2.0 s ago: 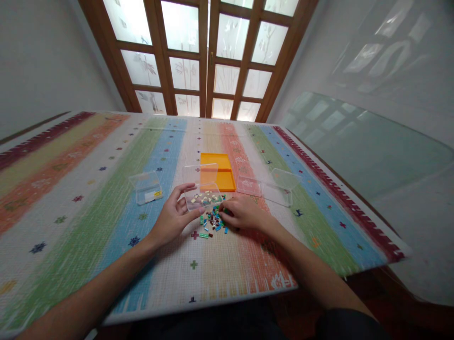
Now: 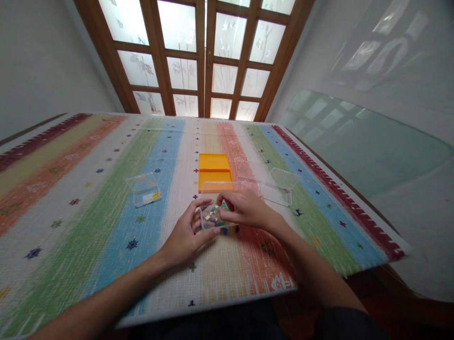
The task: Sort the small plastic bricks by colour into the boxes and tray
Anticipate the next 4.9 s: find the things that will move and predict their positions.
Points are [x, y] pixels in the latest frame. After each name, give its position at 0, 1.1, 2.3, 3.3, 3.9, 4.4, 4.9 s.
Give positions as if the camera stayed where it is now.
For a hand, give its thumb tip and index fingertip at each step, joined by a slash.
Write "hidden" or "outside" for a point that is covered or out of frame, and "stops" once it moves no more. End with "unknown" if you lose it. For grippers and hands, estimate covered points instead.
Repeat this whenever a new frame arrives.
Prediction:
clear hinged plastic box with cream bricks: [215, 207] [202, 197] [198, 193] [211, 204] [209, 201] [202, 197] [202, 197]
left hand: [220, 230]/[212, 204] [205, 212]/[194, 189] [201, 206]/[189, 186] [214, 225]/[206, 199] [212, 220]/[202, 195] [204, 211]/[193, 189] [204, 212]/[193, 189]
right hand: [220, 211]/[219, 207] [231, 197]/[227, 199] [215, 216]/[214, 217] [218, 208]/[214, 206] [227, 204]/[222, 206] [219, 231]/[214, 234] [218, 230]/[213, 233]

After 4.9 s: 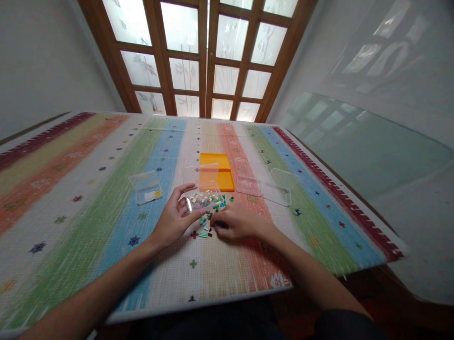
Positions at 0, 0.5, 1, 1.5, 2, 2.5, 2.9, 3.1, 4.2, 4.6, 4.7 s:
clear hinged plastic box with cream bricks: [203, 195] [203, 194] [203, 195] [203, 195] [211, 201] [213, 202] [205, 197] [198, 191] [200, 191] [206, 197] [209, 200]
left hand: [205, 210]/[195, 188] [205, 209]/[194, 187] [205, 209]/[194, 188] [205, 209]/[195, 188] [213, 219]/[205, 194] [214, 222]/[207, 197] [207, 212]/[197, 190] [202, 205]/[190, 185] [204, 206]/[192, 186] [210, 214]/[201, 192] [212, 217]/[204, 195]
right hand: [218, 228]/[213, 231] [220, 225]/[218, 226] [220, 226]/[218, 225] [218, 225]/[216, 226] [219, 204]/[219, 204] [219, 206]/[216, 206] [226, 200]/[220, 199] [216, 213]/[211, 213] [210, 219]/[210, 221] [217, 204]/[216, 205] [215, 206]/[214, 207]

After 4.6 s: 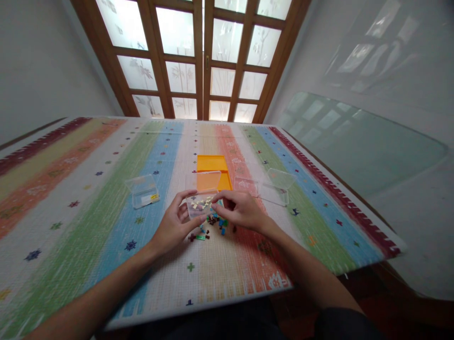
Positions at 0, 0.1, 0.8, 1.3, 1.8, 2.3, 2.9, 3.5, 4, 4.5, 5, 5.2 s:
clear hinged plastic box with cream bricks: [202, 199] [206, 201] [209, 205] [202, 199] [191, 190] [192, 190] [193, 190] [204, 200] [208, 202] [203, 198] [194, 189] [189, 184]
left hand: [206, 216]/[197, 194] [209, 219]/[201, 197] [212, 226]/[206, 201] [204, 214]/[195, 192] [195, 203]/[183, 184] [196, 204]/[185, 185] [196, 204]/[184, 185] [205, 216]/[197, 193] [208, 222]/[202, 197] [204, 215]/[195, 192] [196, 205]/[186, 184] [191, 200]/[182, 182]
right hand: [213, 206]/[213, 207] [212, 208]/[211, 209] [212, 211]/[206, 212] [237, 196]/[234, 198] [241, 212]/[236, 215] [239, 213]/[236, 215] [235, 215]/[233, 216] [223, 205]/[221, 205] [223, 205]/[220, 204] [222, 210]/[222, 189] [237, 200]/[236, 196] [238, 210]/[236, 208]

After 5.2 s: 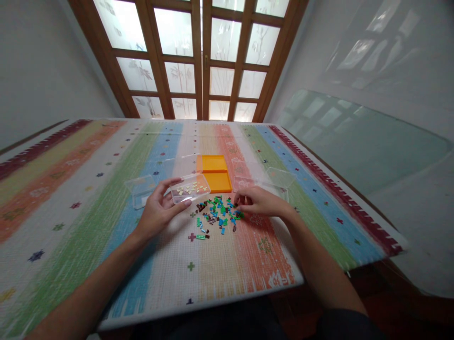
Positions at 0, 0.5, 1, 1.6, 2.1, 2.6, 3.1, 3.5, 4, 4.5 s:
clear hinged plastic box with cream bricks: [188, 184] [189, 186] [206, 196] [197, 196] [175, 181] [178, 180] stops
left hand: [190, 200]/[181, 182] [190, 202]/[183, 185] [200, 213]/[194, 192] [190, 211]/[201, 210] [178, 191]/[183, 190] [181, 192]/[184, 193] [197, 203]/[201, 201] [199, 209]/[203, 206] [199, 211]/[203, 207] [200, 207]/[202, 210]
right hand: [238, 209]/[236, 207] [223, 210]/[223, 182] [213, 219]/[219, 179] [210, 218]/[214, 179] [229, 197]/[225, 193] [225, 200]/[220, 197] [226, 200]/[222, 198] [224, 201]/[222, 200] [224, 194]/[222, 197] [219, 184]/[217, 188]

